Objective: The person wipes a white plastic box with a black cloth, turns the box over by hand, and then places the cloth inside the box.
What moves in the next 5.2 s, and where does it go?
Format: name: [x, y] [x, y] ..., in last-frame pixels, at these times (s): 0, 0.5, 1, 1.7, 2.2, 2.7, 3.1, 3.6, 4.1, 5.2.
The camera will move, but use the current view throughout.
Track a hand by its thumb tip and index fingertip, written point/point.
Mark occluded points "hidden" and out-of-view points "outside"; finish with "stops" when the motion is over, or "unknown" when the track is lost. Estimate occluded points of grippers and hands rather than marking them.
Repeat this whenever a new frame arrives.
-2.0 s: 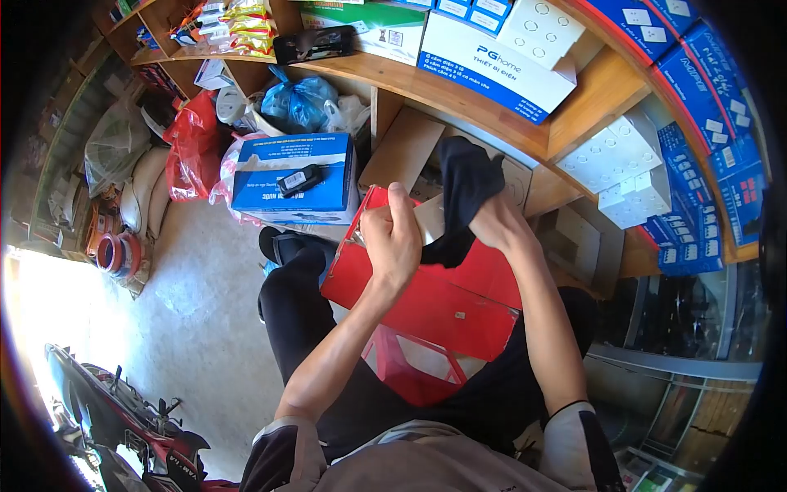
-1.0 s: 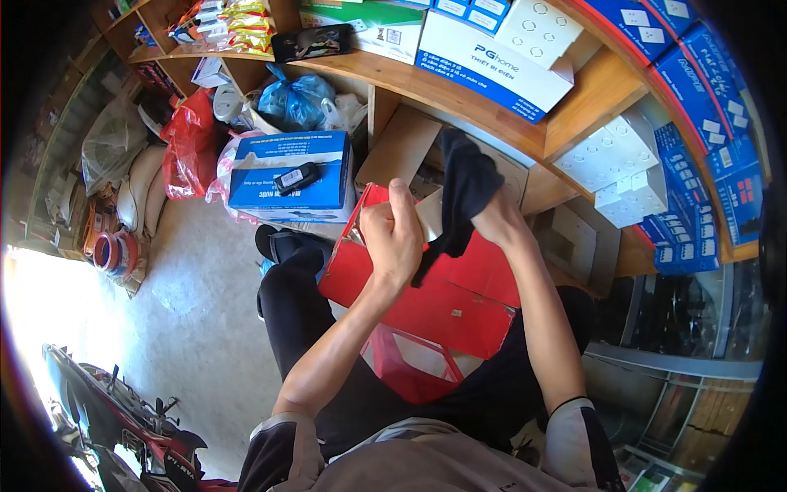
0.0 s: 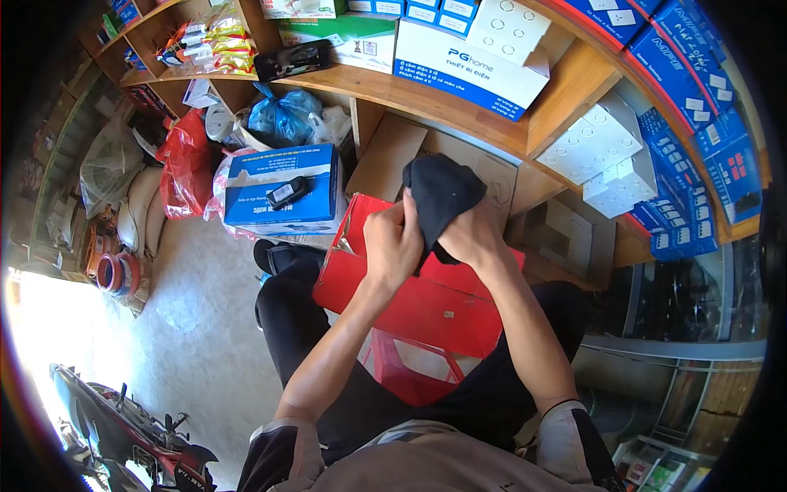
white plastic box: [422, 211] [418, 204] [403, 221] [411, 217] [420, 216] [394, 214] [401, 198] [339, 174] [366, 195] [340, 185]
black cloth: [439, 197] [461, 188] [436, 186] [448, 174] [445, 174] [456, 187] [470, 185] [455, 218] [426, 197] [422, 234]
left hand: [415, 191]/[412, 223] [381, 173]/[391, 223] [386, 189]/[392, 230] [380, 185]/[388, 231] [373, 193]/[383, 240] [361, 189]/[390, 183] [338, 177]/[377, 167] [297, 173]/[332, 152] [329, 187]/[360, 175] [324, 191]/[350, 175]
right hand: [418, 193]/[426, 188] [449, 172]/[443, 160] [417, 190]/[410, 166] [433, 196]/[412, 169] [430, 168]/[411, 155] [447, 162]/[424, 148] [447, 167]/[431, 138] [440, 238]/[435, 203] [411, 227]/[401, 204] [405, 243]/[403, 201]

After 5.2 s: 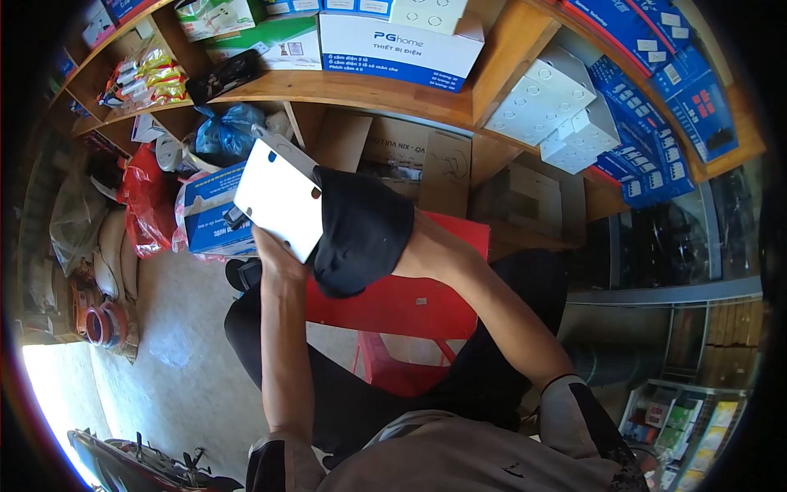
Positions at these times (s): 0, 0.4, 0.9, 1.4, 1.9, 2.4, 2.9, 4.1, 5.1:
white plastic box: [282, 194] [314, 187] [323, 194] [311, 193] [296, 191] [281, 212] hidden hidden [335, 203]
black cloth: [360, 230] [383, 208] [400, 209] [331, 198] [342, 217] [335, 216] [336, 208] [389, 169] [425, 154]
left hand: [266, 204]/[290, 182] [315, 201]/[349, 181] [298, 190]/[337, 167] [258, 184]/[323, 174] [287, 198]/[325, 190] [234, 221]/[292, 196] [313, 239]/[319, 208] [398, 265]/[378, 229] [312, 180]/[292, 150]
right hand: [345, 243]/[333, 201] [341, 209]/[349, 188] [360, 199]/[375, 191] [300, 258]/[292, 212] [314, 253]/[301, 202] [303, 246]/[293, 197] [309, 262]/[298, 194] [371, 210]/[381, 198] [410, 154]/[413, 111]

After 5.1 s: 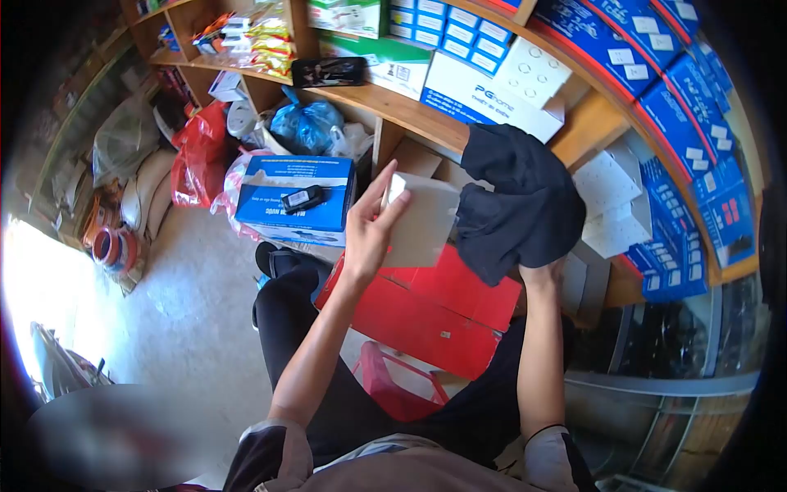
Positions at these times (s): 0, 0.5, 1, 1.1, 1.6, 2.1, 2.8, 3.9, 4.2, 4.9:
white plastic box: [419, 221] [374, 203] [372, 207] [373, 208] [412, 236] [401, 193] [428, 185] [424, 196] [393, 183] [411, 241]
black cloth: [516, 205] [425, 233] [428, 260] [427, 261] [496, 248] [465, 236] [490, 209] [450, 242] [425, 233] [481, 229]
left hand: [409, 195]/[394, 163] [365, 174]/[373, 168] [344, 181]/[360, 173] [345, 182]/[365, 177] [385, 210]/[396, 192] [336, 174]/[389, 170] [369, 193]/[404, 178] [425, 232]/[437, 221] [397, 198]/[414, 202] [370, 211]/[418, 219]
right hand: [505, 201]/[517, 170] [415, 248]/[418, 198] [411, 297]/[407, 253] [411, 295]/[408, 249] [475, 243]/[470, 223] [427, 261]/[461, 189] [470, 193]/[496, 162] [423, 238]/[422, 212] [407, 246]/[407, 203] [461, 214]/[451, 196]

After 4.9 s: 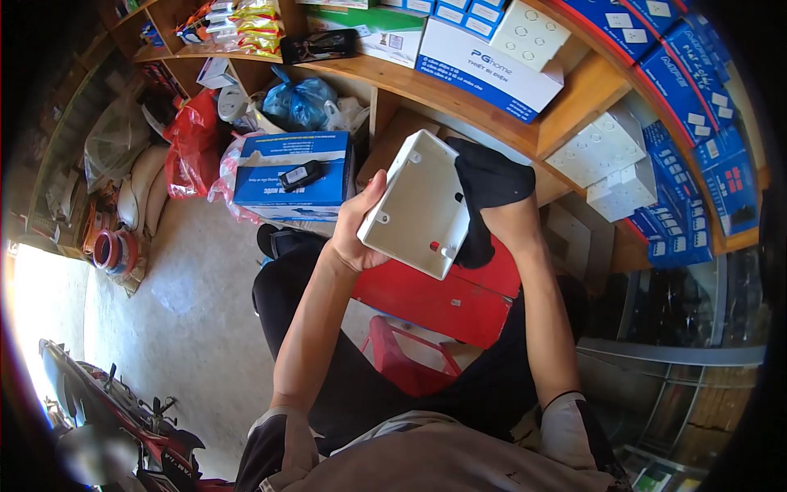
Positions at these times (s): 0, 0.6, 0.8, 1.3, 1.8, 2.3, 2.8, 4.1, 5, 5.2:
white plastic box: [418, 204] [418, 186] [410, 196] [346, 159] [389, 207] [382, 177] [396, 205] [433, 178] [414, 204] [426, 200]
black cloth: [489, 188] [550, 181] [487, 145] [330, 230] [415, 178] [377, 214] [419, 240] [419, 218] [432, 174] [456, 172]
left hand: [373, 175]/[424, 181] [368, 170]/[410, 150] [364, 173]/[407, 156] [309, 175]/[370, 161] [356, 179]/[401, 167] [335, 153]/[385, 142] [379, 166]/[411, 172] [359, 160]/[433, 152] [319, 172]/[420, 176] [387, 213]/[427, 208]
right hand: [468, 174]/[456, 156] [565, 120]/[551, 115] [479, 95]/[465, 74] [365, 293]/[385, 245] [414, 173]/[420, 163] [388, 233]/[389, 232] [445, 246]/[420, 215] [420, 229]/[411, 226] [443, 181]/[457, 144] [450, 178]/[467, 147]

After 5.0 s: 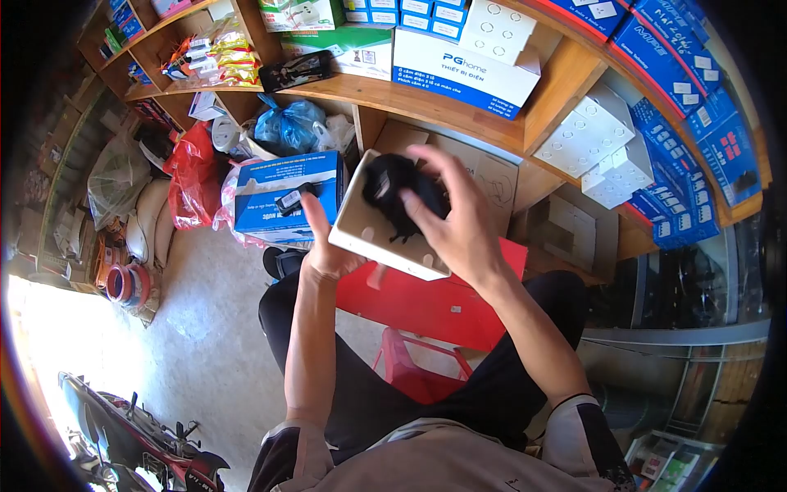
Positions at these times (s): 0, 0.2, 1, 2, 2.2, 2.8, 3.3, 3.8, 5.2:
white plastic box: [387, 221] [402, 215] [397, 214] [387, 213] [396, 223] [387, 176] [397, 199] [413, 205] [401, 201]
black cloth: [400, 191] [426, 184] [423, 185] [382, 245] [393, 256] [396, 211] [387, 226] [398, 233] [501, 201]
left hand: [296, 201]/[394, 192] [365, 232]/[410, 221] [398, 224]/[392, 163] [332, 191]/[388, 181] [350, 183]/[407, 186] [354, 190]/[353, 142] [348, 202]/[385, 161] [349, 205]/[403, 171] [339, 168]/[399, 163]
right hand: [412, 195]/[421, 157] [421, 191]/[435, 157] [415, 195]/[415, 185] [384, 257]/[381, 252] [390, 300]/[389, 263] [390, 232]/[387, 190] [389, 219]/[384, 221] [379, 258]/[388, 238] [550, 137]/[558, 139]

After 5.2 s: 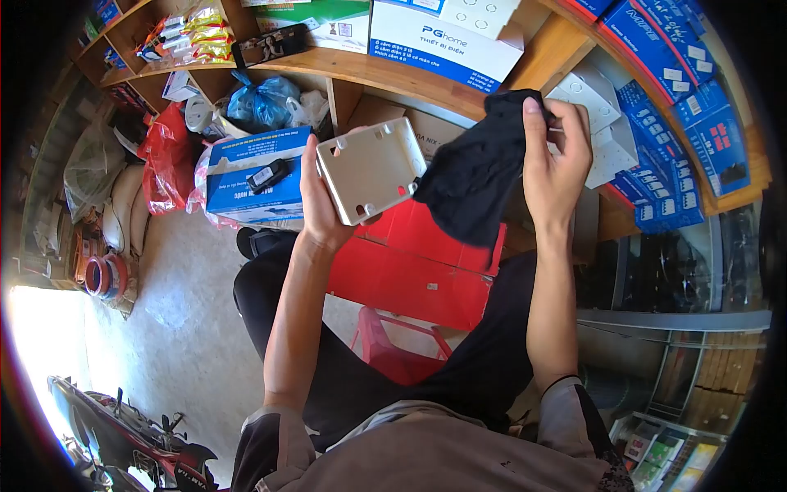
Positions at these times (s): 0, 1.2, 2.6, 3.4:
white plastic box: [373, 171] [379, 185] [433, 219] [377, 244]
black cloth: [480, 170] [422, 183] [444, 223] [461, 303]
left hand: [307, 137]/[371, 132] [432, 254]/[401, 209] [406, 190]/[410, 152] [386, 218]/[339, 207]
right hand: [533, 104]/[542, 108] [413, 168]/[412, 146] [453, 268]/[453, 270] [458, 293]/[457, 265]

